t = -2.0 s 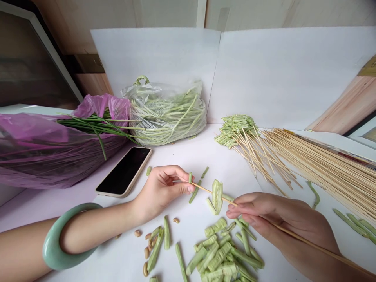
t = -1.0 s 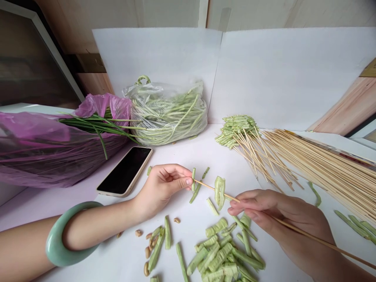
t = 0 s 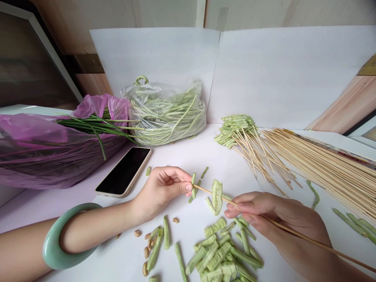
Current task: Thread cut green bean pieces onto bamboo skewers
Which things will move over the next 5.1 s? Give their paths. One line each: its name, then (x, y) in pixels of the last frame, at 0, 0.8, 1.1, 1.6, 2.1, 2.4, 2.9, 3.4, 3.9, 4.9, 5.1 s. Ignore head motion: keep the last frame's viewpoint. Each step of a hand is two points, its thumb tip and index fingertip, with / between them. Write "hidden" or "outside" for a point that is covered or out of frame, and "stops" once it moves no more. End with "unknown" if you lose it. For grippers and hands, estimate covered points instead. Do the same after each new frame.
bamboo skewer with bean pieces: (283, 227) (284, 225) (283, 218) (282, 217) (281, 225) (281, 226) (281, 227) (281, 227) (272, 233) (268, 208) (267, 206)
thin green bean piece: (194, 185) (196, 186) (196, 183) (196, 186) (196, 189) (196, 189) (196, 190) (196, 191) (203, 199) (208, 191) (207, 191)
left hand: (198, 186)/(195, 184) (199, 188)/(196, 186) (197, 181)/(194, 182) (202, 186)/(195, 190) (199, 189)/(194, 190) (199, 190)/(194, 190) (199, 191)/(195, 192) (199, 193)/(195, 192) (205, 210)/(201, 204) (187, 185)/(208, 185) (185, 193)/(209, 189)
right hand: (245, 218)/(241, 218) (244, 212)/(240, 214) (244, 205)/(238, 206) (242, 205)/(237, 206) (243, 211)/(239, 215) (242, 211)/(239, 216) (243, 214)/(239, 218) (243, 213)/(238, 218) (231, 224)/(226, 227) (234, 195)/(233, 198) (233, 192)/(232, 196)

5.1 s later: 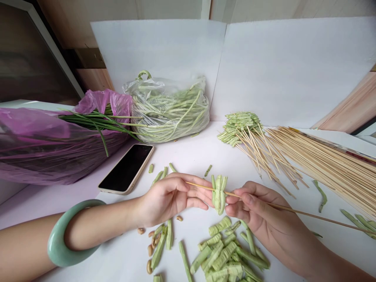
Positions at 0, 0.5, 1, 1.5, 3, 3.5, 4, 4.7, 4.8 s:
bamboo skewer with bean pieces: (279, 207) (283, 207) (290, 216) (312, 228) (366, 210) (346, 222) (340, 214) (334, 207) (331, 207)
thin green bean piece: (214, 190) (213, 191) (207, 195) (205, 192) (236, 168) (228, 173) (235, 178) hidden hidden
short green bean piece: hidden hidden hidden hidden (214, 217) (208, 220) (205, 192) (197, 175) (197, 176)
left hand: (191, 191)/(215, 188) (194, 198)/(215, 187) (209, 196)/(209, 192) (212, 205)/(203, 198) (205, 220)/(224, 220) (205, 215)/(218, 227) (202, 194)/(208, 197) (201, 179)/(196, 180) (202, 179)/(197, 181)
right hand: (241, 192)/(241, 195) (241, 192)/(239, 194) (234, 204)/(231, 204) (231, 210)/(229, 210) (272, 184)/(265, 185) (258, 191)/(261, 190) (258, 190)/(262, 194) (257, 188)/(263, 193) (256, 191)/(264, 196)

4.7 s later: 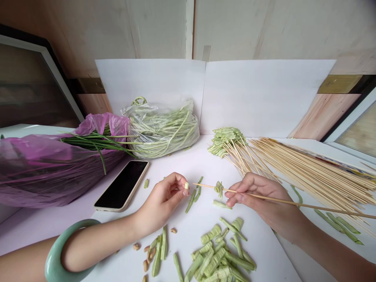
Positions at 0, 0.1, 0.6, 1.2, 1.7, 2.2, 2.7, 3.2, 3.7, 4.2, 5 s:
bamboo skewer with bean pieces: (283, 201) (282, 202) (282, 207) (282, 227) (286, 232) (287, 232) (302, 246) (302, 219) (305, 138) (309, 142) (298, 140)
short green bean piece: (187, 186) (187, 187) (188, 189) (189, 191) (189, 192) (191, 196) (196, 211) (209, 207) hidden hidden hidden
left hand: (190, 189)/(187, 191) (191, 189)/(187, 191) (192, 188)/(191, 189) (192, 192)/(191, 191) (192, 194)/(193, 189) (194, 198)/(196, 193) (199, 218)/(200, 206) (200, 216)/(203, 200) (194, 202)/(199, 199) (195, 205)/(198, 206) (196, 210)/(198, 212)
right hand: (233, 192)/(239, 197) (233, 195)/(240, 199) (233, 200)/(243, 205) (235, 210)/(242, 220) (237, 212)/(245, 221) (231, 212)/(240, 221) (227, 222)/(236, 233) (234, 215)/(244, 219) (240, 199)/(247, 214) (236, 205)/(244, 227) (239, 193)/(242, 208)

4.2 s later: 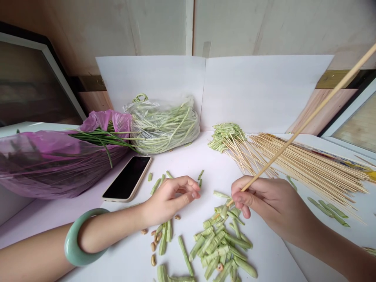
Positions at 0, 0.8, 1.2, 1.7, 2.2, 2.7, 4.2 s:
bamboo skewer with bean pieces: (298, 132) (290, 131) (289, 156) (282, 181) (275, 181) (270, 179) (296, 148)
pale green bean piece: (216, 218) (214, 213) (204, 201) (198, 196) (198, 194) (195, 183) (233, 186)
left hand: (197, 193)/(200, 194) (198, 198)/(200, 199) (202, 211)/(199, 201) (201, 198)/(196, 195) (201, 199)/(198, 196) (198, 188)/(194, 193) (196, 206)/(200, 210)
right hand: (234, 190)/(241, 209) (237, 179)/(239, 193) (238, 176)/(240, 189) (230, 186)/(236, 197) (223, 188)/(230, 198) (232, 179)/(232, 184) (270, 158)/(266, 170)

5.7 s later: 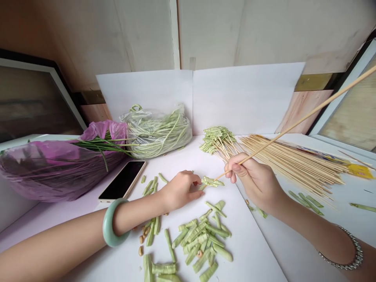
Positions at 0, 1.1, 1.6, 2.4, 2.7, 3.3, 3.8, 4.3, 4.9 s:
bamboo skewer with bean pieces: (291, 128) (280, 147) (264, 154) (262, 115) (265, 126) (243, 154) (240, 168) (241, 170) (238, 173)
slender pale bean piece: (203, 186) (204, 191) (201, 192) (203, 190) (206, 188) (194, 172) (179, 159) (180, 160) (184, 164)
left hand: (203, 192)/(199, 191) (200, 193)/(202, 198) (200, 194)/(199, 200) (200, 194)/(197, 199) (203, 190)/(202, 194) (198, 173)/(195, 176) (185, 161)/(184, 162) (186, 161)/(185, 163) (189, 165)/(187, 167)
right hand: (233, 164)/(231, 174) (235, 169)/(230, 179) (230, 172)/(226, 183) (219, 163)/(219, 173) (235, 150)/(234, 159) (234, 150)/(236, 157) (224, 162)/(229, 168) (223, 164)/(226, 168) (219, 166)/(222, 170)

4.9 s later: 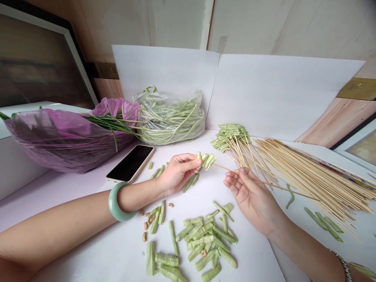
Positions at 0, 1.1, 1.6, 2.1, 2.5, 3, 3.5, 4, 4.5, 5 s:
bamboo skewer with bean pieces: (260, 181) (262, 174) (297, 163) (293, 167) (292, 170) (306, 147) (284, 159) (271, 171) (275, 187) (274, 185)
slender pale bean piece: (199, 159) (202, 162) (235, 197) (234, 201) (230, 189) (225, 177) (222, 167) (209, 167) (200, 160) (200, 158)
stubby green bean piece: (227, 208) (227, 208) (227, 208) (227, 208) (227, 208) (236, 197) (210, 167) (205, 164) (197, 160) (197, 158)
left hand: (205, 161)/(202, 163) (210, 168)/(206, 168) (203, 168)/(202, 158) (204, 170)/(202, 161) (204, 171)/(202, 162) (206, 172)/(204, 164) (210, 165)/(207, 165) (207, 165)/(204, 164) (201, 157)/(199, 159) (208, 164)/(203, 160)
right hand: (239, 169)/(240, 173) (246, 163)/(243, 169) (281, 160)/(281, 180) (272, 169)/(277, 185) (258, 179)/(264, 195) (282, 150)/(282, 166) (266, 150)/(269, 163) (251, 160)/(249, 169) (238, 168)/(242, 174) (241, 167)/(240, 170)

